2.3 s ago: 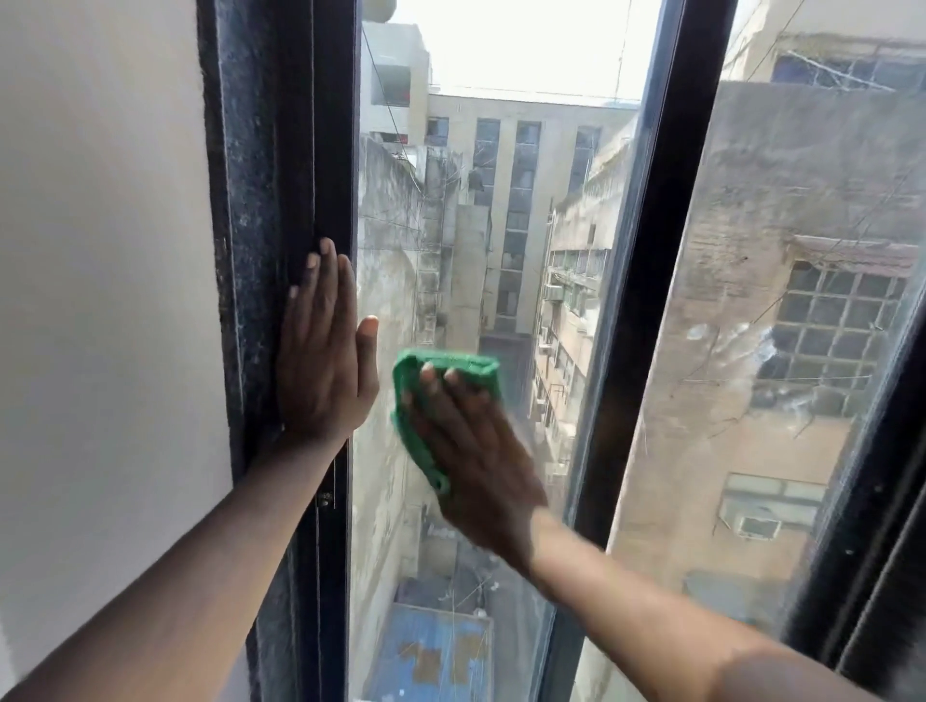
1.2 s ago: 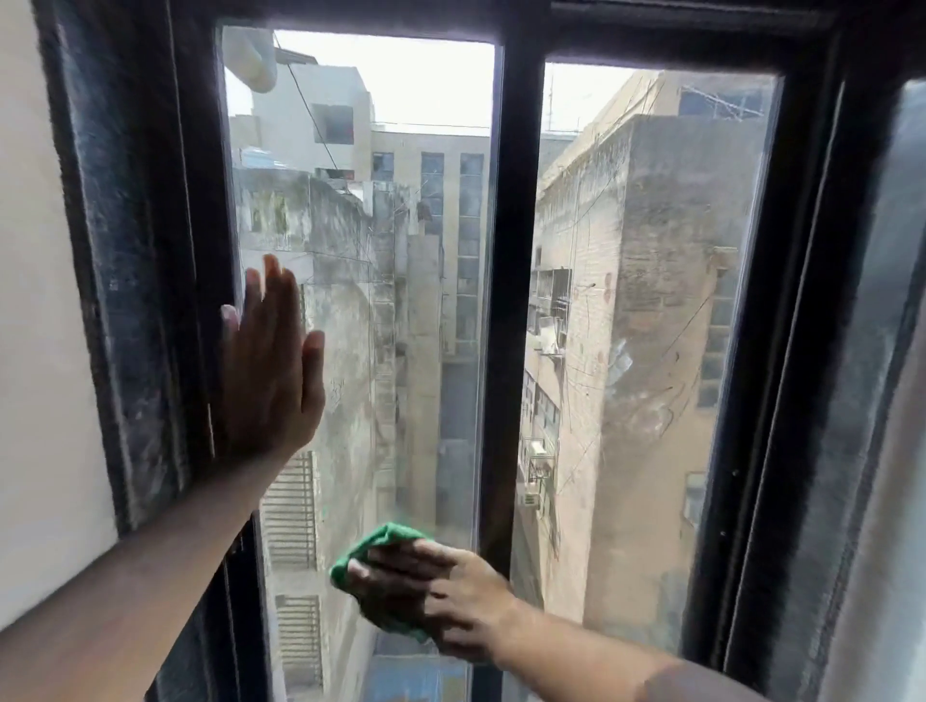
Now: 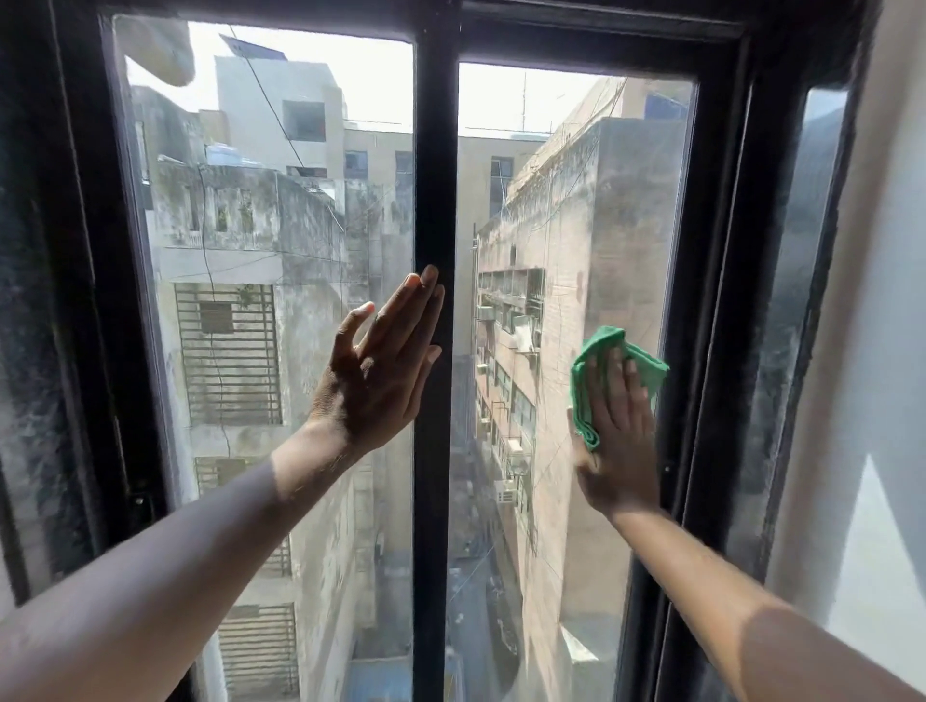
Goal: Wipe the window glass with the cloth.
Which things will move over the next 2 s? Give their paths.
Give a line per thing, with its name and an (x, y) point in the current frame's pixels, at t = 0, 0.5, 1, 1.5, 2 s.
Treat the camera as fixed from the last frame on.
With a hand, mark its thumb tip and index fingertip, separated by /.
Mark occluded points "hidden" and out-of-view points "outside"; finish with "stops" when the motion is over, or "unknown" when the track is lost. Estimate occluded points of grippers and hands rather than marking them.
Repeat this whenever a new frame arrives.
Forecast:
green cloth: (612, 379) (516, 485) (584, 380) (530, 413) (417, 454)
left hand: (416, 341)/(423, 287) (419, 342)/(424, 286) (419, 340)/(426, 287) (448, 352)/(436, 295) (325, 419)/(357, 459)
right hand: (559, 441)/(573, 385) (539, 511)/(492, 487) (586, 411)/(589, 354) (555, 404)/(538, 404) (448, 434)/(443, 428)

